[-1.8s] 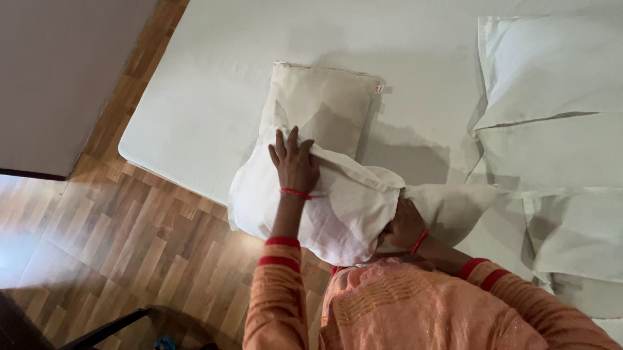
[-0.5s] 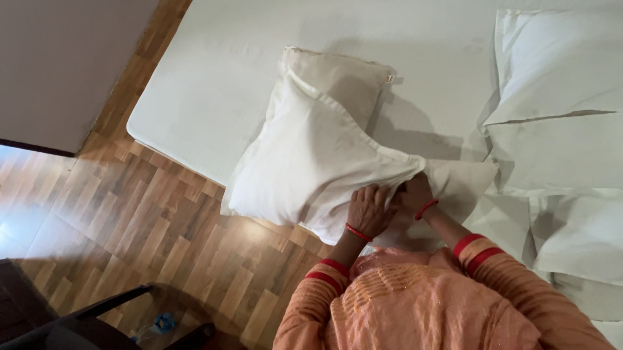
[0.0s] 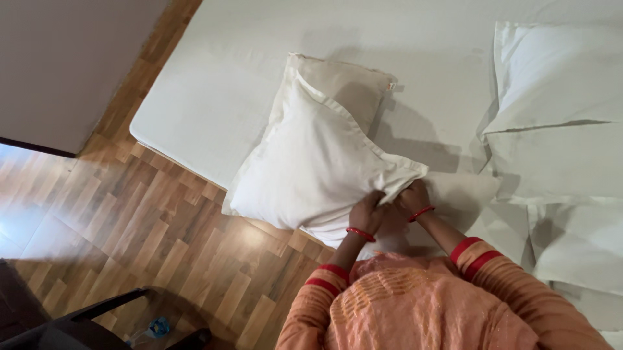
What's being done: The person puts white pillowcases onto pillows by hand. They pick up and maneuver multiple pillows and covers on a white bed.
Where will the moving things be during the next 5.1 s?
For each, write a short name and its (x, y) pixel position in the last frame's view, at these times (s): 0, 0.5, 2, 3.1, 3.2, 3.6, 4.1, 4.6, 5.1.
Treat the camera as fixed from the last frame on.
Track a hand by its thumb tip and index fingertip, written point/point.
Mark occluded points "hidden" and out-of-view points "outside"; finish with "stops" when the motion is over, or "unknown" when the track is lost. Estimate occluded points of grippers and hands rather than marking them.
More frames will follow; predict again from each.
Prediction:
white pillowcase: (311, 165) (319, 135) (328, 152) (332, 161) (332, 160) (335, 160) (343, 157) (342, 150) (335, 145)
off-white pillow: (433, 206) (387, 216) (373, 232) (377, 249) (377, 248) (380, 244) (381, 241) (374, 223) (374, 215)
left hand: (384, 204)/(382, 195) (365, 214)/(367, 203) (343, 227)/(344, 223) (313, 214)/(306, 222) (310, 218)/(307, 229) (323, 227)/(306, 224) (338, 227)/(327, 220) (313, 207)/(307, 201) (323, 219)/(299, 206)
right hand: (398, 185)/(395, 185) (407, 165)/(402, 162) (397, 207)/(396, 204) (404, 190)/(411, 185) (406, 191)/(416, 196) (414, 196)/(416, 185) (414, 207)/(414, 190) (414, 180)/(417, 161) (409, 175)/(423, 159)

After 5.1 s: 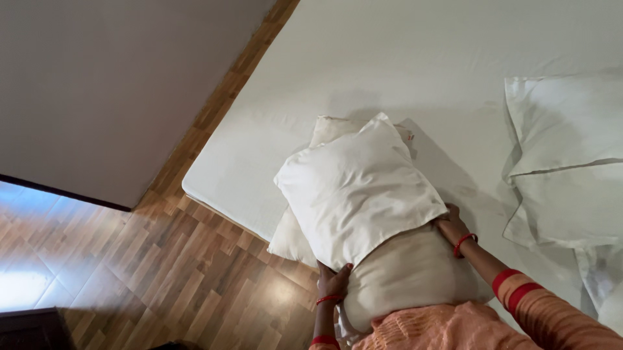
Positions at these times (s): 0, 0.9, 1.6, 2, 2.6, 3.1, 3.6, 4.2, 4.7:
off-white pillow: (401, 261) (388, 277) (389, 294) (389, 295) (397, 280) (405, 283) (411, 276) (413, 272) (408, 287)
left hand: (349, 265)/(326, 252) (343, 263)/(320, 251) (355, 279)/(353, 276) (366, 272)/(366, 262) (366, 274)/(364, 269) (388, 266)/(387, 266) (387, 268)/(387, 270) (399, 255)/(393, 250) (398, 267)/(395, 260)
right hand: (434, 219)/(446, 203) (393, 256)/(390, 250) (380, 270)/(375, 263) (378, 273)/(378, 265) (416, 250)/(410, 245) (409, 254)/(404, 250) (437, 240)/(430, 233) (431, 243)/(429, 238) (413, 254)/(406, 248)

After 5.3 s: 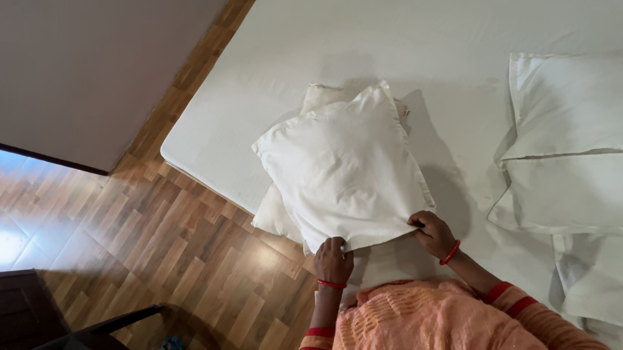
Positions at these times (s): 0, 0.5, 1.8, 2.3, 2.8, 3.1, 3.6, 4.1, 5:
white pillowcase: (343, 173) (346, 172) (355, 176) (352, 177) (356, 175) (352, 173) (349, 173) (346, 171) (352, 166)
off-white pillow: (387, 258) (387, 264) (367, 274) (367, 273) (379, 270) (390, 263) (402, 262) (409, 259) (370, 270)
left hand: (348, 247)/(343, 244) (368, 252)/(361, 251) (318, 258)/(315, 253) (331, 269)/(329, 257) (367, 257)/(365, 254) (369, 258)/(365, 256) (385, 252)/(382, 248) (384, 260)/(381, 254) (338, 261)/(337, 255)
right hand: (415, 230)/(411, 222) (393, 242)/(390, 230) (381, 258)/(380, 256) (381, 255)/(381, 254) (387, 257)/(383, 249) (407, 237)/(402, 232) (408, 241)/(409, 230) (435, 230)/(424, 218) (400, 253)/(400, 249)

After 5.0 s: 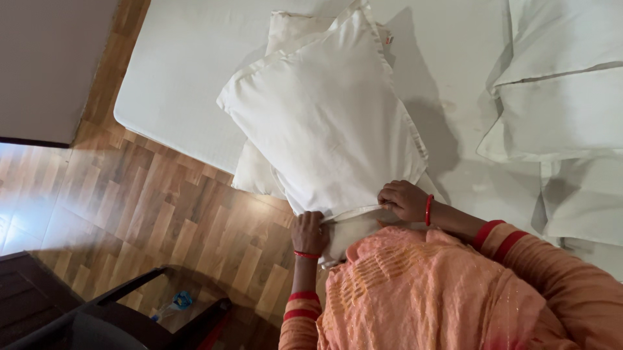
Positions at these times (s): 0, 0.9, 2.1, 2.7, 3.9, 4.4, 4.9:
white pillowcase: (326, 122) (324, 122) (327, 121) (322, 127) (330, 136) (323, 129) (313, 128)
off-white pillow: (355, 228) (368, 223) (387, 218) (395, 210) (379, 218) (378, 200) (369, 195)
left hand: (323, 223)/(321, 218) (353, 214)/(351, 211) (374, 210)/(371, 199) (360, 214)/(356, 208) (327, 212)/(312, 209) (316, 215)/(309, 202) (315, 212)/(303, 216)
right hand: (384, 207)/(384, 204) (383, 209)/(383, 203) (391, 205)/(385, 198) (422, 180)/(419, 174) (403, 184)/(409, 168) (418, 161)/(417, 145) (420, 163)/(411, 169)

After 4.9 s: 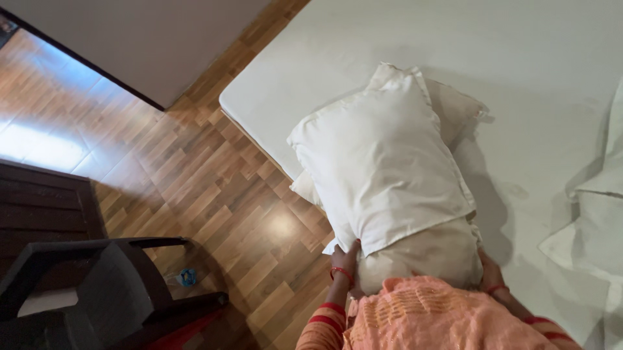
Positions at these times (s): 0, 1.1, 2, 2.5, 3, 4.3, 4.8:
white pillowcase: (385, 165) (361, 132) (371, 127) (377, 137) (386, 146) (402, 156) (396, 153)
off-white pillow: (414, 248) (412, 160) (417, 159) (444, 175) (434, 187) (440, 196) (433, 192)
left hand: (356, 241)/(341, 241) (382, 188)/(364, 157) (379, 187)/(362, 156) (421, 208)/(414, 165) (436, 231)/(463, 220) (434, 240)/(442, 210) (410, 234)/(419, 225)
right hand: (478, 238)/(465, 240) (442, 205)/(436, 199) (443, 213)/(443, 207) (456, 211)/(458, 206) (471, 222)/(475, 209) (467, 213)/(471, 187) (470, 213)/(461, 196)

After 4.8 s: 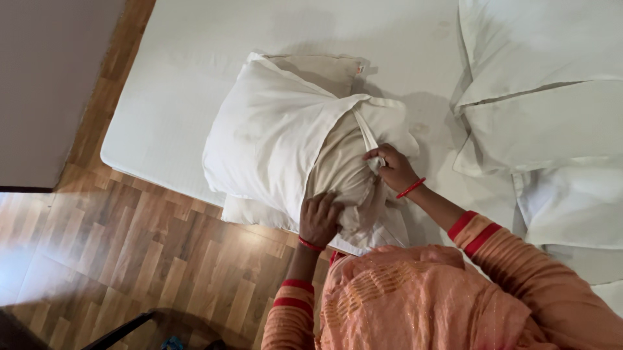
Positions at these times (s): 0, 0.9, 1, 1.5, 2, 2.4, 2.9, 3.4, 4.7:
white pillowcase: (292, 146) (305, 143) (304, 142) (302, 141) (301, 140) (310, 145) (313, 155) (321, 165) (281, 158)
off-white pillow: (341, 167) (368, 151) (368, 152) (371, 160) (365, 172) (363, 177) (319, 160) (323, 166) (284, 159)
left hand: (337, 215)/(339, 205) (362, 190)/(365, 169) (368, 191)/(369, 170) (367, 220)/(379, 198) (369, 212)/(371, 208) (346, 218)/(345, 214) (291, 204)/(271, 209) (279, 195)/(282, 192) (236, 219)/(231, 202)
right hand: (380, 171)/(366, 159) (389, 225)/(374, 216) (390, 224)/(376, 217) (386, 226)/(383, 226) (376, 216)/(370, 215) (387, 198)/(379, 192) (400, 185)/(429, 183) (397, 207)/(402, 209) (383, 194)/(391, 171)

